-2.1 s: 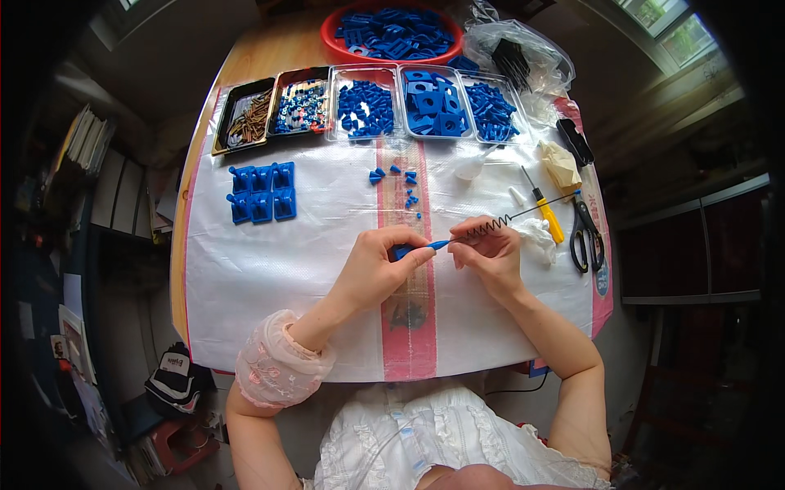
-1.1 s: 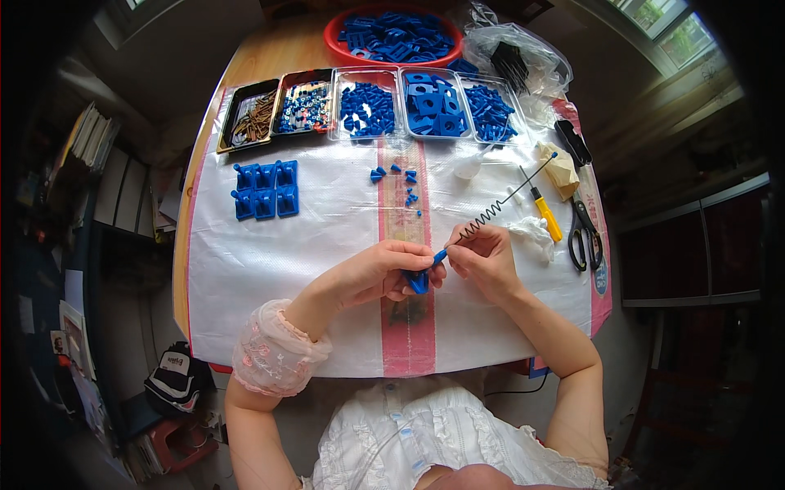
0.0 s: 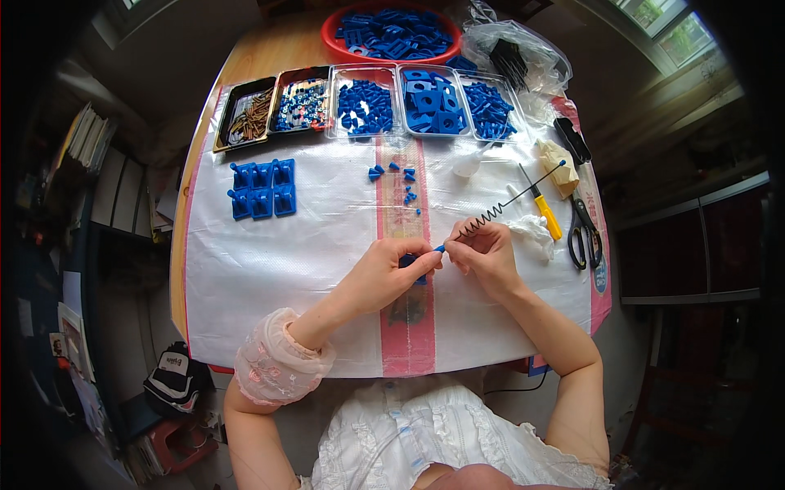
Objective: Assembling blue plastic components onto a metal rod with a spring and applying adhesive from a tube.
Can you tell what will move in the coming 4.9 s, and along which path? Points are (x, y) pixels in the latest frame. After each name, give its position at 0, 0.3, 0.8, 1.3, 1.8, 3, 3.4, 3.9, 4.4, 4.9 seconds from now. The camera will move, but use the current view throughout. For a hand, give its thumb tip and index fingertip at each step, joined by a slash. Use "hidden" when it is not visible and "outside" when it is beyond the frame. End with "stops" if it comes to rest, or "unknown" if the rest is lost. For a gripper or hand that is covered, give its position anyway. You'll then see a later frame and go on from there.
black coiled metal rod with blue plastic base: (467, 232) (467, 231) (469, 229) (467, 232) (467, 232) (476, 235) (475, 232) (476, 233) (473, 239) (473, 248)
left hand: (437, 257)/(436, 265) (437, 258)/(437, 265) (438, 263)/(443, 268) (429, 254)/(434, 271) (430, 250)/(438, 273) (432, 254)/(435, 245) (430, 251)/(434, 241) (432, 253)/(435, 243) (430, 253)/(435, 242) (428, 258)/(432, 248)

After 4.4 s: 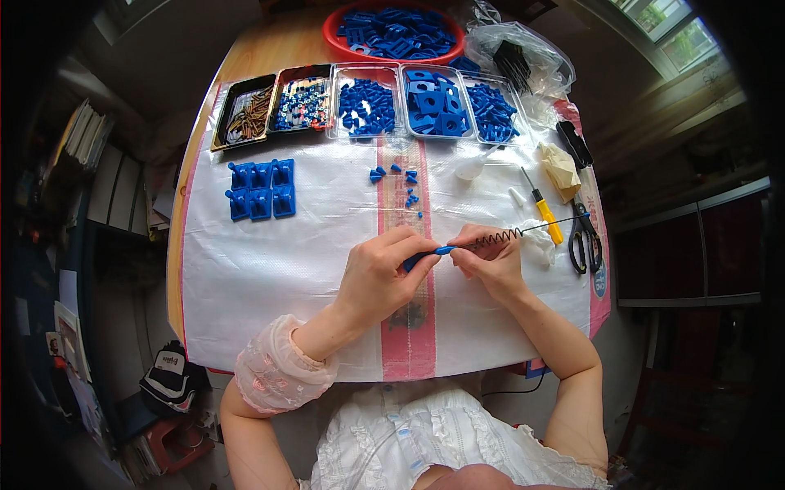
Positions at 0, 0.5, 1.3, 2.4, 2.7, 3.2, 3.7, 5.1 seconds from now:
black coiled metal rod with blue plastic base: (476, 244) (475, 252) (473, 252) (476, 253) (476, 255) (475, 260) (477, 252) (466, 236)
left hand: (432, 258)/(437, 247) (430, 262)/(434, 253) (430, 262)/(436, 255) (432, 255)/(435, 245) (431, 257)/(436, 245) (430, 256)/(437, 243) (431, 261)/(443, 246) (436, 269)/(444, 267)

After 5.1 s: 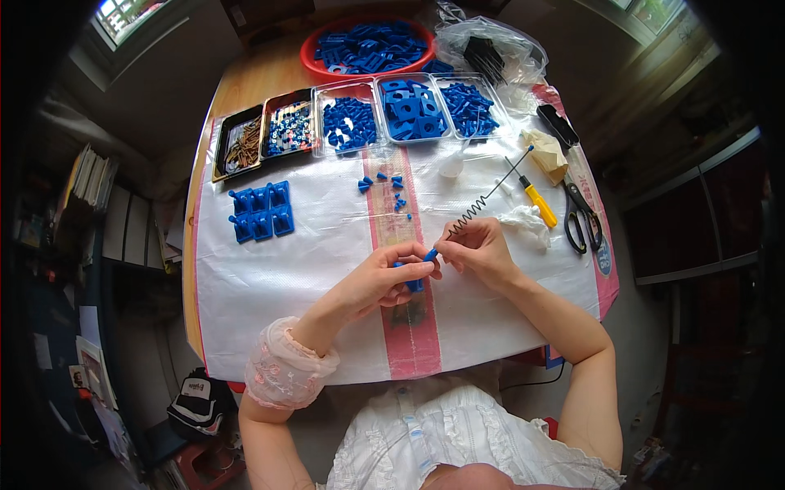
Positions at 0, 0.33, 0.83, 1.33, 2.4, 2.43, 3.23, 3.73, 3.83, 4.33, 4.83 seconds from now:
left hand: (427, 265)/(437, 263) (420, 254)/(431, 274) (406, 247)/(425, 260) (418, 246)/(435, 255) (414, 233)/(437, 257) (416, 236)/(435, 255) (407, 231)/(425, 242) (423, 249)/(425, 238) (424, 253)/(425, 242) (416, 244)/(425, 258) (421, 253)/(428, 259)

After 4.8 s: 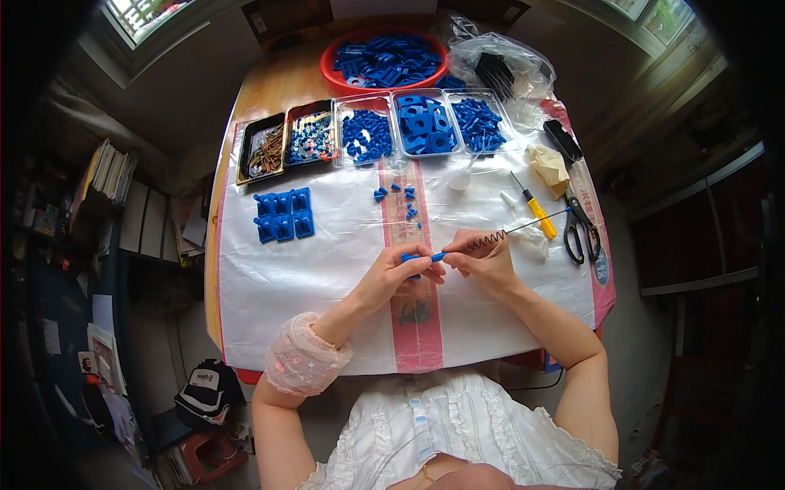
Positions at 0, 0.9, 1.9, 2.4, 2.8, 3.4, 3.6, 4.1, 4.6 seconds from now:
left hand: (429, 259)/(435, 264) (434, 265)/(435, 266) (434, 265)/(433, 266) (435, 267)/(432, 268) (433, 265)/(433, 268) (432, 263)/(433, 264) (431, 264)/(432, 261) (426, 261)/(427, 253) (426, 262)/(426, 251)

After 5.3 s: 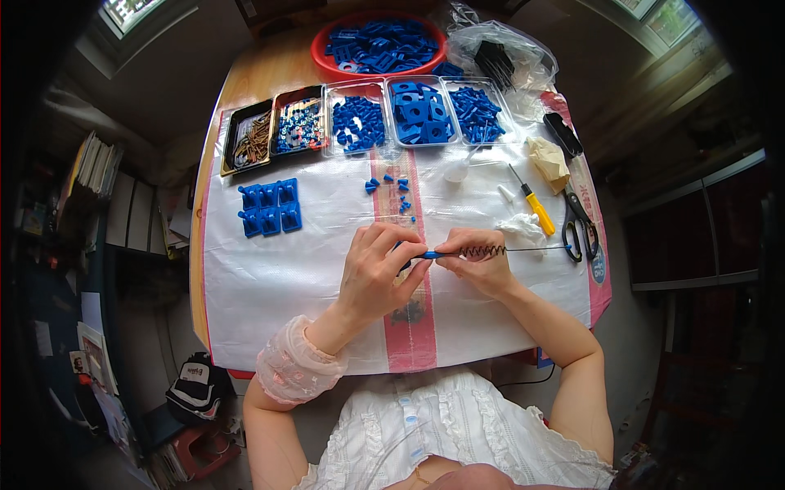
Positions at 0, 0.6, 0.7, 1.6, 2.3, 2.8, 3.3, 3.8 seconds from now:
black coiled metal rod with blue plastic base: (462, 252) (464, 251) (464, 251) (461, 244) (462, 240) (465, 235) (463, 243) (464, 247)
right hand: (441, 261)/(437, 251) (441, 260)/(439, 251) (442, 260)/(440, 253) (441, 259)/(446, 254) (443, 251)/(442, 251) (446, 243)/(445, 243) (442, 253)/(441, 247) (440, 257)/(437, 247)

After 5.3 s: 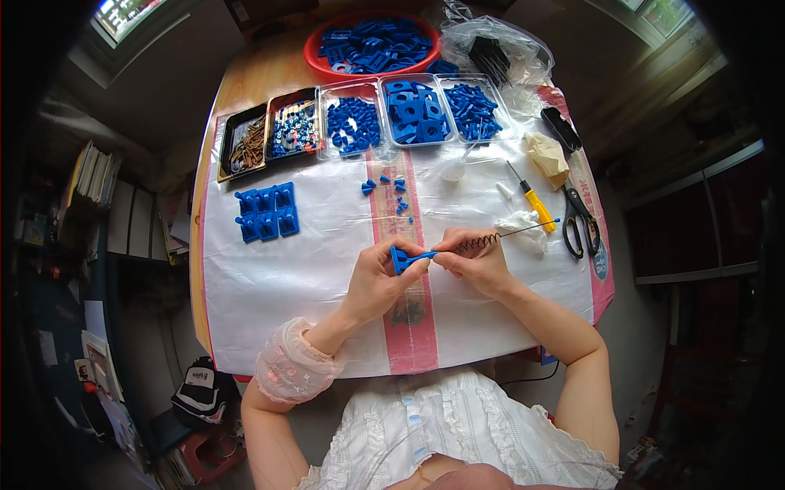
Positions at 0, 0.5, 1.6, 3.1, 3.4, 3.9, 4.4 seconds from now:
black coiled metal rod with blue plastic base: (460, 246) (460, 245) (460, 246) (468, 221) stops
left hand: (426, 263)/(424, 257) (426, 260)/(425, 257) (427, 263)/(425, 258) (405, 233)/(421, 231) (402, 233)/(420, 234) (410, 243)/(419, 231) (415, 254)/(409, 214)
right hand: (436, 257)/(436, 253) (435, 256)/(434, 252) (436, 257)/(436, 252) (448, 234)/(445, 229) (447, 237)/(443, 232) (446, 233)/(443, 227) (446, 228)/(441, 222)

